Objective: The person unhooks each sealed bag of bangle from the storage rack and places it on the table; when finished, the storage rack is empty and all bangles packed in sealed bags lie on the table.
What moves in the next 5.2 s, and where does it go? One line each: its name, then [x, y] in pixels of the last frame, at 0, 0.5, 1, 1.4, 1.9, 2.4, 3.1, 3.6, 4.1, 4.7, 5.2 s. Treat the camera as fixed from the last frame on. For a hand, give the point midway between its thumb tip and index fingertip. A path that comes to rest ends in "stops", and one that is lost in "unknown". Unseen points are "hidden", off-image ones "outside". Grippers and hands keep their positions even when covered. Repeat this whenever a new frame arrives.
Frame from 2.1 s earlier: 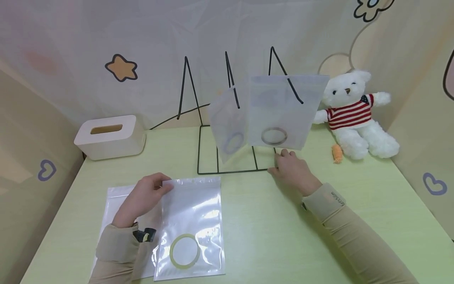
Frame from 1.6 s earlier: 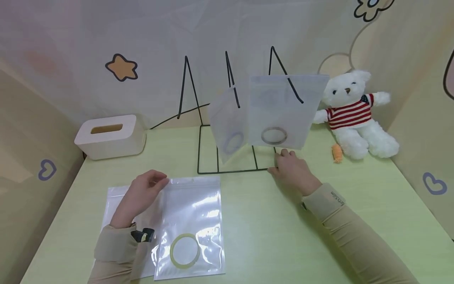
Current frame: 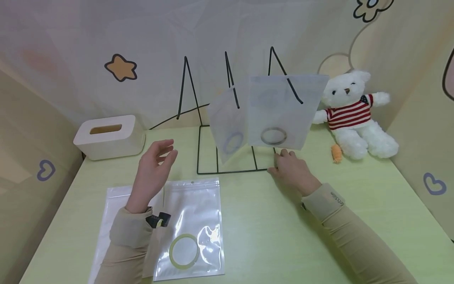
sealed bag with lavender bangle: [230, 124] [230, 124] [230, 124] [230, 124] [230, 124] [230, 124] [231, 125] [232, 125] [232, 126] [231, 130] [232, 135]
left hand: [181, 146] [186, 140] [197, 137] [204, 137] [213, 135] [218, 124] [222, 120] [222, 120] [223, 120] [220, 122] [220, 126]

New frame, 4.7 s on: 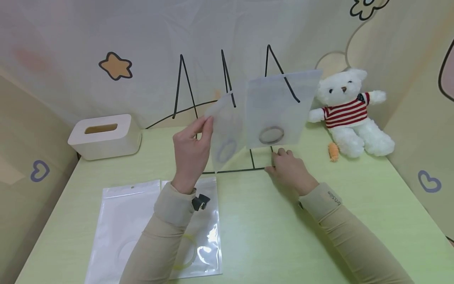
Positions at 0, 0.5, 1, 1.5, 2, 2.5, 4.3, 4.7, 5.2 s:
sealed bag with lavender bangle: [228, 129] [228, 134] [229, 136] [229, 138] [230, 140] [229, 144] [246, 175] [249, 175] [246, 185]
left hand: [217, 121] [217, 125] [216, 128] [215, 129] [215, 130] [213, 135] [226, 157] [224, 160] [226, 164]

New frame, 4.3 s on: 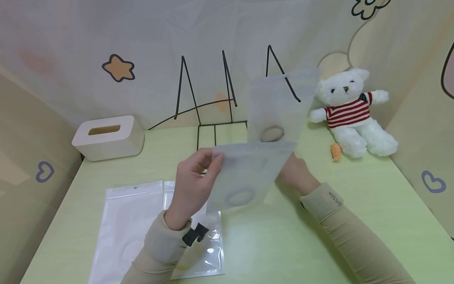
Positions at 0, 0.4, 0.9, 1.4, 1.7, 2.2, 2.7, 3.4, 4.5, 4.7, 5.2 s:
sealed bag with lavender bangle: [248, 175] [250, 175] [248, 185] [253, 209] [258, 219] [257, 223] stops
left hand: [227, 157] [226, 160] [227, 164] [232, 174] [232, 179] [230, 181] [228, 182] [228, 177] [211, 161] [212, 161] [208, 164]

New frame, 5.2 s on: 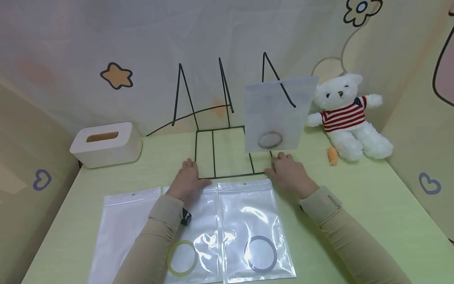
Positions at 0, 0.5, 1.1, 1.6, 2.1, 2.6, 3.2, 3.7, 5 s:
right hand: [269, 164] [269, 165] [269, 166] [268, 167] [270, 163] [303, 124] [317, 102] [309, 105] [303, 110]

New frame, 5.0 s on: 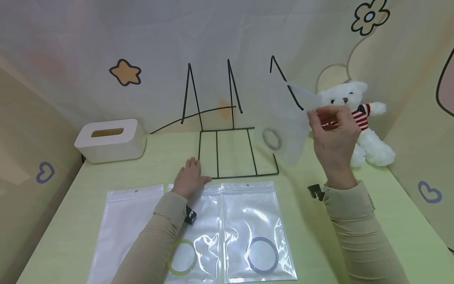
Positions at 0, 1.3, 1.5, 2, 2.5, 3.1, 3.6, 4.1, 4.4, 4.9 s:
sealed bag with brown bangle: [282, 118] [284, 120] [285, 120] [282, 119] [286, 123] [294, 131] [298, 136] [299, 139] stops
right hand: [310, 114] [308, 116] [308, 114] [308, 110] [314, 108] [324, 108] [328, 110] [329, 115] [329, 116] [331, 117]

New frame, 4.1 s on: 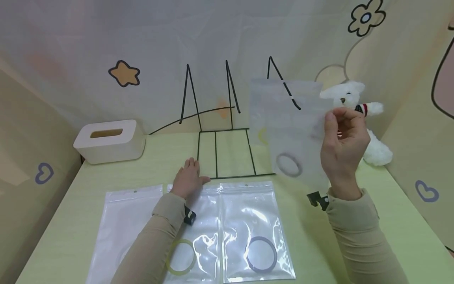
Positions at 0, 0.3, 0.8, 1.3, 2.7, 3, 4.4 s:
sealed bag with brown bangle: [297, 139] [297, 139] [298, 142] [302, 144] [312, 172] [312, 183] [315, 212]
right hand: [326, 115] [326, 116] [328, 117] [332, 118] [344, 143] [342, 153] [333, 170]

